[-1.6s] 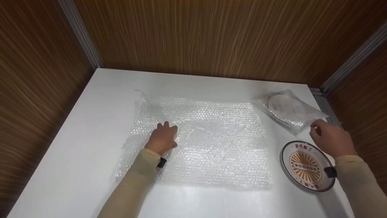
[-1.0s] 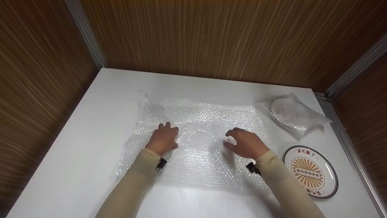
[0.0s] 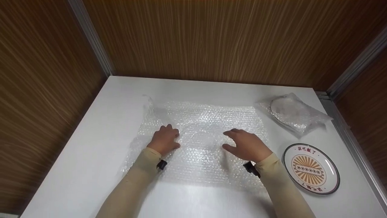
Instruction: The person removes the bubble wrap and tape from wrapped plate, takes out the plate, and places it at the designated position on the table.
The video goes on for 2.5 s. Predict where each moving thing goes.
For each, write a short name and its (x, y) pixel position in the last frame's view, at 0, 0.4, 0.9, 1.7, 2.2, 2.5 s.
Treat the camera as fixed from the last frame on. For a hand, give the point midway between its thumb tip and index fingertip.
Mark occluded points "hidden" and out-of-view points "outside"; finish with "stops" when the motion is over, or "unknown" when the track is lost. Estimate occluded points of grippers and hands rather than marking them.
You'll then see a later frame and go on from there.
left hand: (182, 140) (181, 140) (189, 132) (201, 143) (197, 141) unknown
right hand: (227, 138) (229, 139) (229, 137) (229, 147) (229, 145) unknown

